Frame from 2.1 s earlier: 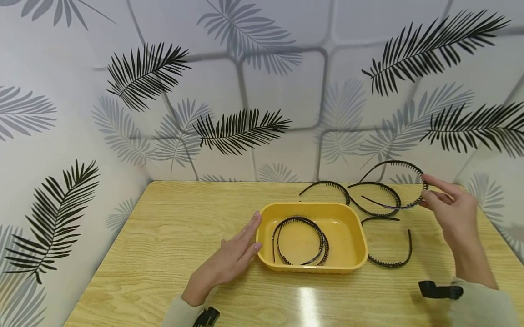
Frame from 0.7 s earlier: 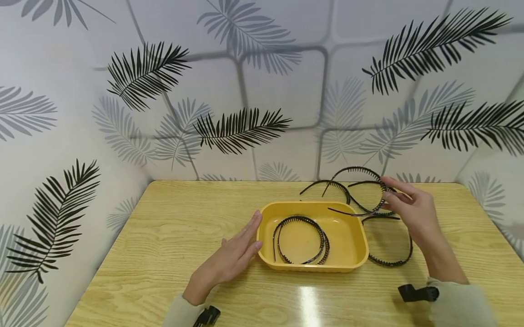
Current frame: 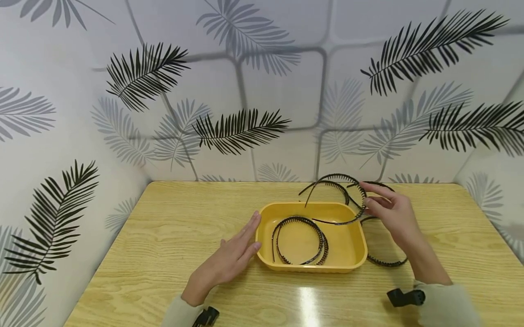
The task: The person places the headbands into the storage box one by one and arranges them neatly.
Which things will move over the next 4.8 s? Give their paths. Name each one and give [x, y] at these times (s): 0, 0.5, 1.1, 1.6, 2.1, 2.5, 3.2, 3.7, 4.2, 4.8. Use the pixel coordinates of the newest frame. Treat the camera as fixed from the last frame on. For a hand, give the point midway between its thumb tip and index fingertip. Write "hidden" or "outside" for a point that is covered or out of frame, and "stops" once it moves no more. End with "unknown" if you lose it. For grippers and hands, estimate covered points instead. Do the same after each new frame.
black toothed headband: [337, 199] [325, 206] [316, 213] [309, 218] [302, 225] [298, 231] [297, 236] stops
right hand: [354, 190] [343, 195] [333, 199] [326, 203] [319, 209] [316, 212] [313, 216] [312, 218] stops

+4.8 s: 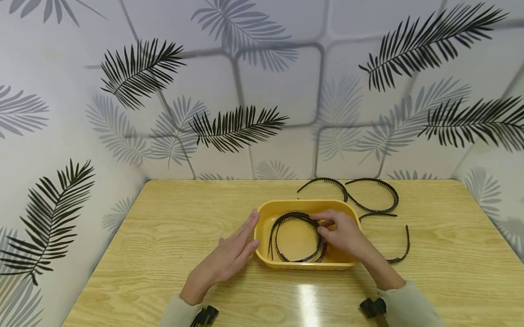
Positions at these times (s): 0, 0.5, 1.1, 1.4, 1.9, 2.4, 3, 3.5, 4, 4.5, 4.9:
right hand: [312, 219] [311, 220] [311, 219] [313, 216] [320, 212] [343, 203] [376, 193] [380, 185] [376, 181] [371, 184] [377, 185]

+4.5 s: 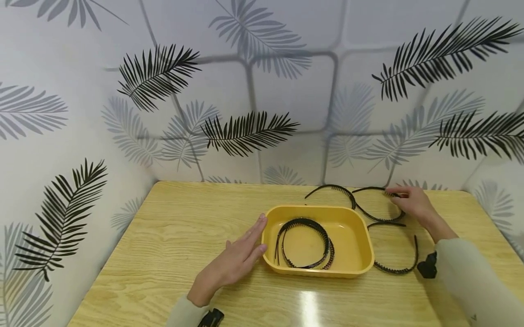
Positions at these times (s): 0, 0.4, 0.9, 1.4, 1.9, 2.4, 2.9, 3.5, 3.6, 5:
black toothed headband: [379, 205] [381, 205] [388, 204] [391, 205] [393, 199] [391, 194] [386, 193] [382, 197] [380, 197] [359, 203]
right hand: [379, 192] [385, 194] [397, 194] [398, 195] [398, 191] [400, 189] [397, 191] [392, 194] [391, 195] [372, 199]

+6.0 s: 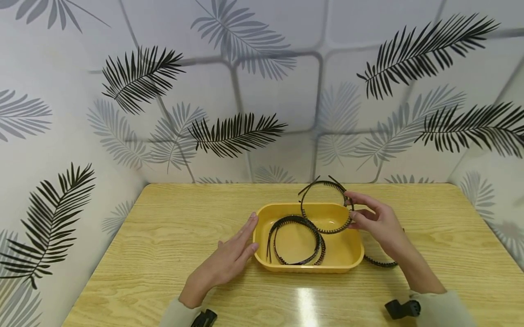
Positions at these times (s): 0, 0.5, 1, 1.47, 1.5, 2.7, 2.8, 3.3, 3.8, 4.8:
black toothed headband: [327, 205] [318, 212] [310, 218] [302, 224] [302, 224] [294, 238] stops
right hand: [342, 200] [333, 205] [325, 210] [318, 214] [318, 215] [309, 225] stops

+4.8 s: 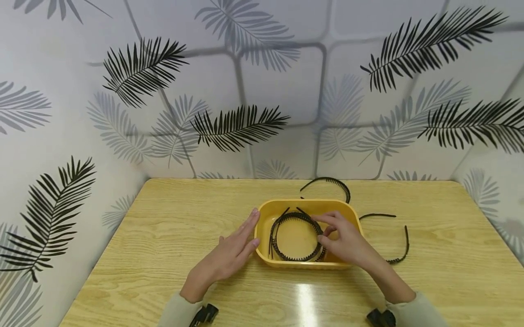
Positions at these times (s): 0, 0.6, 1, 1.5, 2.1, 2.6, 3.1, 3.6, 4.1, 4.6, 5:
black toothed headband: [325, 191] [325, 191] [325, 191] [325, 191] [325, 191] [325, 191] [325, 191] [325, 191] [325, 190] [328, 189] [335, 184]
right hand: [312, 223] [327, 210] [344, 199] [358, 194] [361, 192] [357, 186] [349, 183] [339, 187] [338, 191] [343, 188] [350, 179]

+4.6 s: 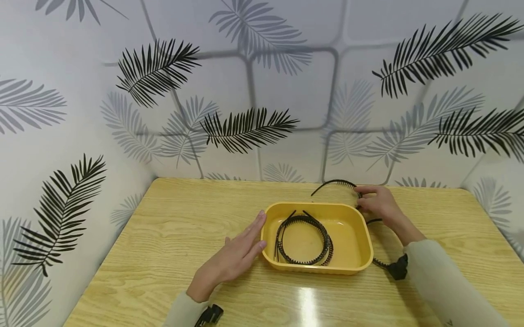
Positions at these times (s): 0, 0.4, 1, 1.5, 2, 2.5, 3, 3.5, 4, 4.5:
black toothed headband: [336, 193] [343, 188] [351, 178] [346, 182] [337, 190] [334, 199] [320, 204] [315, 206] [312, 214] [305, 221]
right hand: [350, 192] [358, 183] [369, 173] [363, 176] [352, 182] [347, 187] [337, 194] [334, 197] [329, 200] [322, 205]

